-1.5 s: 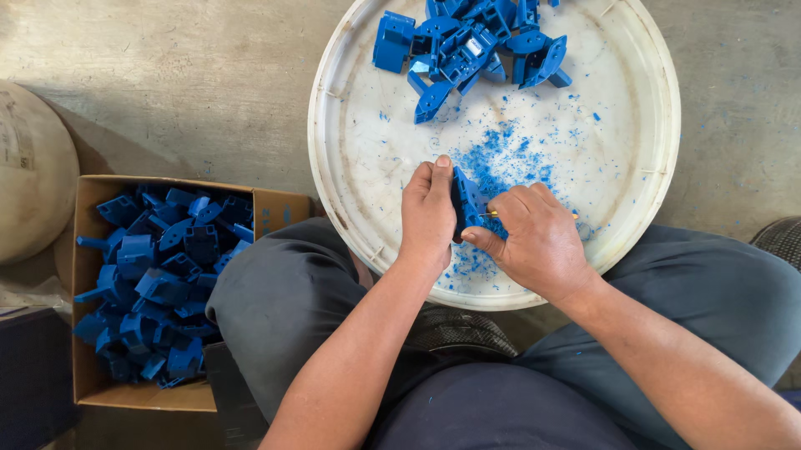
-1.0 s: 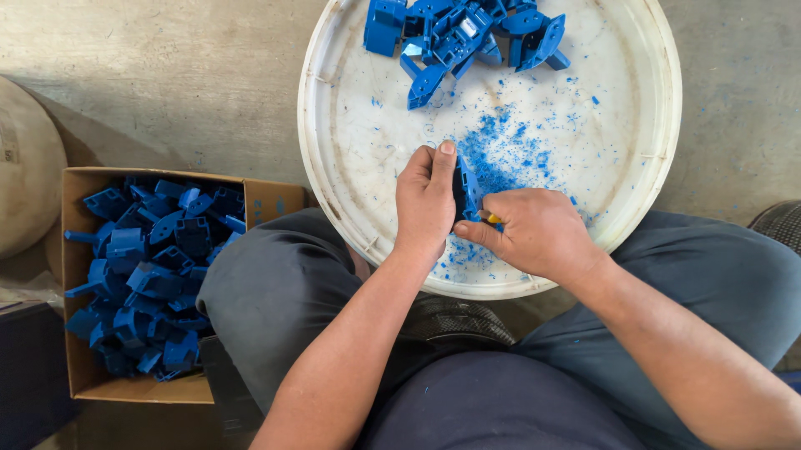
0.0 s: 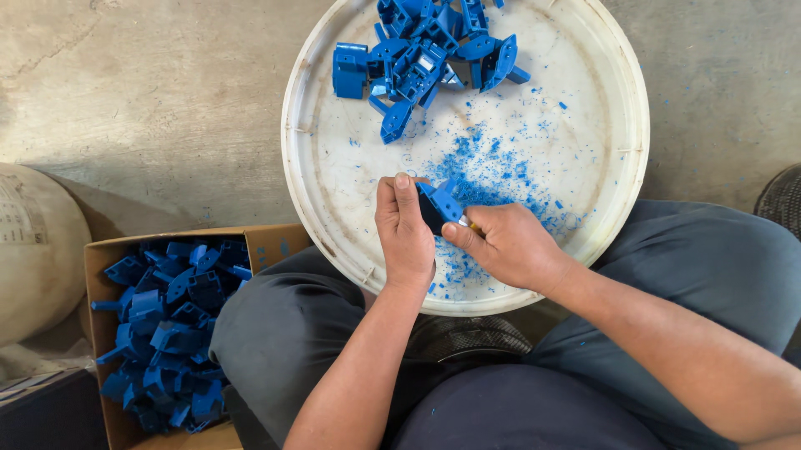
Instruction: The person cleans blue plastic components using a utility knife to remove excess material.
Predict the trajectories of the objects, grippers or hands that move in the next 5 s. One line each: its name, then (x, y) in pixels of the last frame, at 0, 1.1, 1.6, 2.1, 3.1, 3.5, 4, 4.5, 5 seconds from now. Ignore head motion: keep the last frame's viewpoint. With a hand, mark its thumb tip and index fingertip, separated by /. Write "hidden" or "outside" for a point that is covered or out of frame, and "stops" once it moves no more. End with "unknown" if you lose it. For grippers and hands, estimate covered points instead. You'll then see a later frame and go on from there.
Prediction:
blue plastic component: (439, 206) (450, 231) (439, 217) (443, 201) (444, 220) (443, 218) (432, 208) (428, 207) (436, 199)
yellow utility knife: (488, 238) (486, 213) (492, 224) (491, 212) (505, 210) (504, 208) (486, 228) (491, 242) (497, 217)
left hand: (399, 179)/(422, 196) (439, 183)/(439, 203) (422, 175)/(426, 194) (417, 161)/(422, 185) (436, 173)/(435, 189) (439, 173)/(435, 191) (410, 171)/(414, 193) (403, 171)/(410, 193) (417, 173)/(425, 176)
right hand: (444, 232)/(483, 242) (466, 207)/(480, 208) (474, 222)/(487, 221) (454, 223)/(448, 181) (468, 222)/(483, 207) (464, 224)/(481, 211) (462, 235)/(467, 224) (458, 256)/(452, 218) (457, 234)/(466, 192)

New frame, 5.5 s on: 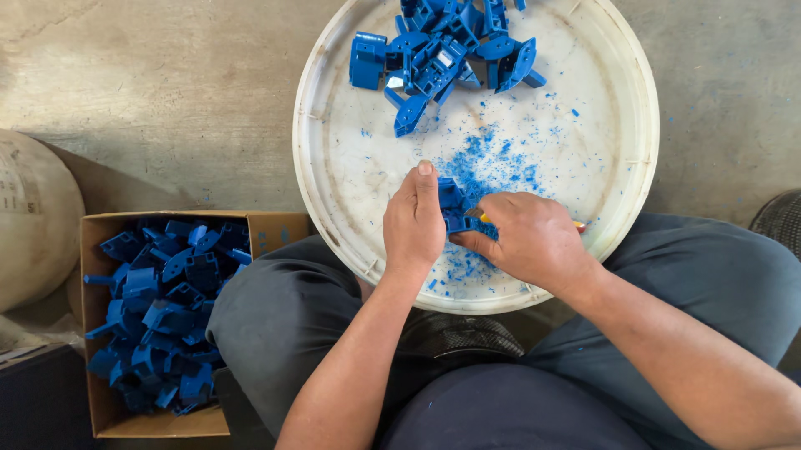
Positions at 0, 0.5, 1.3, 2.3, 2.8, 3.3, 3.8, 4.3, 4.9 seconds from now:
blue plastic component: (453, 206) (453, 205) (444, 199) (464, 192) (480, 174) (432, 178) (456, 200) stops
yellow utility knife: (519, 221) (518, 222) (506, 221) (503, 192) (524, 180) (503, 206) (487, 223) (481, 226) (481, 229)
left hand: (424, 165)/(444, 192) (420, 165)/(441, 178) (394, 168)/(433, 168) (453, 190)/(431, 165) (472, 198)/(452, 184) (417, 150)/(415, 152) (448, 172)/(446, 170) (440, 171)/(437, 168) (441, 172)/(438, 166)
right hand: (457, 243)/(483, 217) (457, 242)/(490, 227) (460, 245)/(486, 223) (473, 202)/(484, 205) (512, 196)/(501, 170) (493, 214)/(483, 198) (469, 232)/(466, 215) (472, 235)/(460, 227) (471, 238)/(456, 226)

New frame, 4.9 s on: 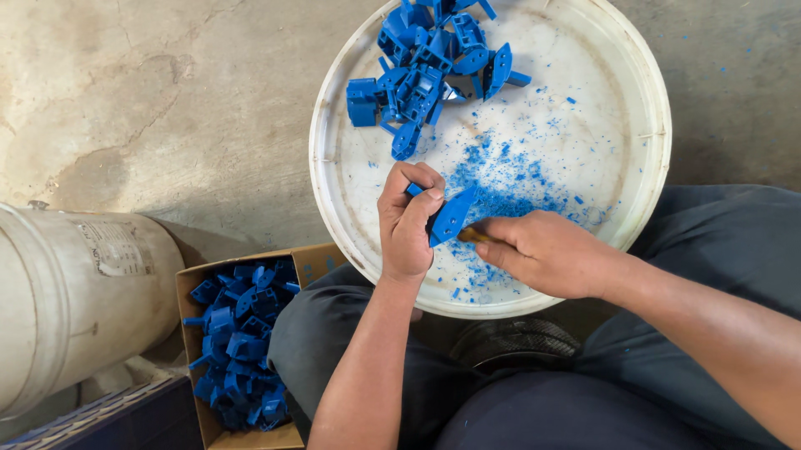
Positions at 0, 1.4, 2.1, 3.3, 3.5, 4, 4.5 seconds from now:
yellow utility knife: (491, 240) (487, 243) (490, 248) (499, 257) (502, 235) (491, 236) (492, 232)
left hand: (435, 195)/(430, 190) (430, 196)/(424, 188) (435, 187)/(430, 171) (425, 196)/(420, 199) (422, 190)/(420, 196) stops
right hand: (478, 251)/(468, 240) (474, 252)/(466, 230) (478, 249)/(476, 247) (475, 248)/(466, 249) (481, 238)/(476, 226) stops

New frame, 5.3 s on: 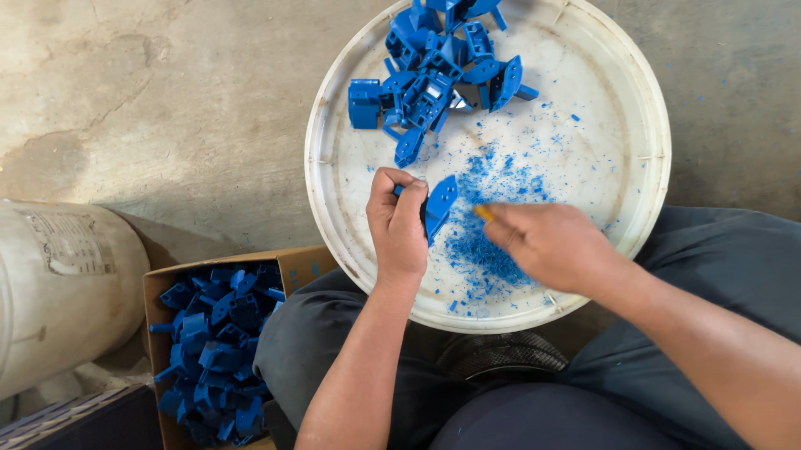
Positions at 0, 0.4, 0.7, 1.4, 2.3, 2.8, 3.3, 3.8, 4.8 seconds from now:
blue plastic component: (438, 206) (459, 210) (478, 217) (463, 226) (457, 232) (454, 230) (452, 220) stops
yellow utility knife: (503, 225) (518, 216) (523, 221) (533, 179) (503, 238) (494, 238) (495, 229) (495, 220) (503, 224)
left hand: (419, 182)/(414, 188) (422, 170)/(452, 170) (512, 266)/(478, 186) (461, 238)/(467, 193) (477, 266)/(474, 211) (480, 262)/(478, 216) (497, 243)/(472, 201) (500, 235)/(472, 200) (490, 252)/(465, 195)
right hand: (487, 225)/(483, 208) (489, 202)/(495, 224) (506, 195)/(505, 216) (535, 174)/(509, 171) (490, 249)/(493, 235) (487, 249)/(490, 232) (501, 236)/(491, 216) (502, 232)/(489, 209) (495, 234)/(495, 223)

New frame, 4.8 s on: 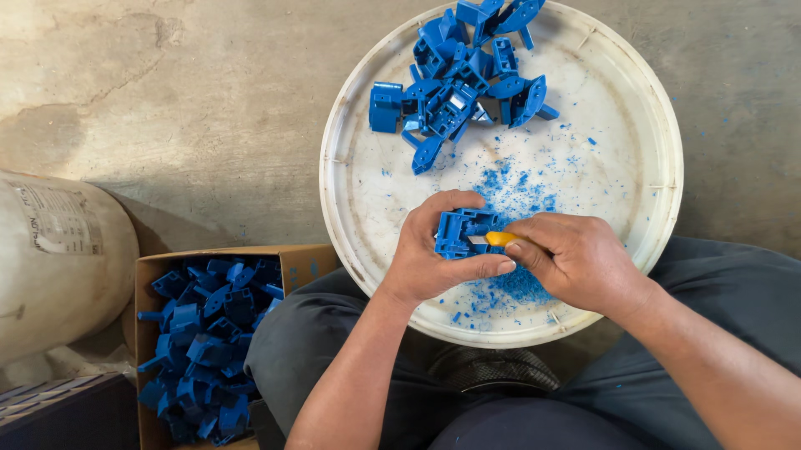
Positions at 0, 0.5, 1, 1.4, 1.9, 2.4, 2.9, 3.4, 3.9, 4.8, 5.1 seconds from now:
yellow utility knife: (516, 240) (514, 239) (514, 236) (516, 232) (518, 238) (520, 240) (519, 244) (511, 228) (510, 232) (488, 239) (502, 232)
left hand: (503, 267)/(482, 209) (503, 266)/(481, 209) (506, 260)/(484, 209) (510, 259)/(484, 208) (489, 251)/(483, 211) (488, 253)/(491, 213) (486, 260)/(490, 224) (505, 251)/(478, 205) (515, 253)/(475, 204) (504, 244)/(475, 208) (505, 242)/(474, 203)
right hand: (508, 249)/(508, 238) (506, 248)/(507, 232) (509, 244)/(507, 231) (508, 241)/(508, 224) (514, 238)/(514, 237) (511, 239)/(517, 239) (509, 243)/(514, 247) (508, 239)/(499, 212) (513, 230)/(514, 236) (500, 240)/(487, 236) (505, 248)/(501, 229)

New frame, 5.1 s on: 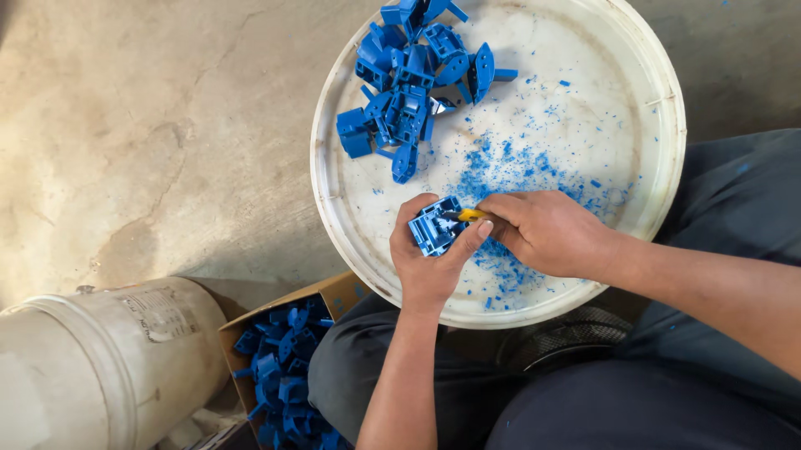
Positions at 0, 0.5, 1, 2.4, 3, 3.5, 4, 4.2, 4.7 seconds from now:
blue plastic component: (438, 225) (438, 225) (439, 230) (441, 228) (452, 235) (449, 236) stops
yellow utility knife: (486, 216) (483, 214) (484, 219) (487, 217) (499, 230) (495, 225) (494, 229) stops
left hand: (484, 227)/(445, 201) (483, 233)/(444, 204) (485, 240)/(442, 206) (486, 233)/(443, 205) (491, 251)/(463, 212) (486, 257)/(462, 215) (485, 260)/(466, 215) (485, 260)/(463, 215) (486, 249)/(456, 215)
right hand: (492, 231)/(484, 214) (496, 226)/(476, 207) (501, 229)/(469, 206) (500, 227)/(473, 207) (492, 235)/(492, 232) (493, 240)/(486, 217) (492, 243)/(485, 222) (496, 243)/(485, 223) (499, 242)/(478, 220)

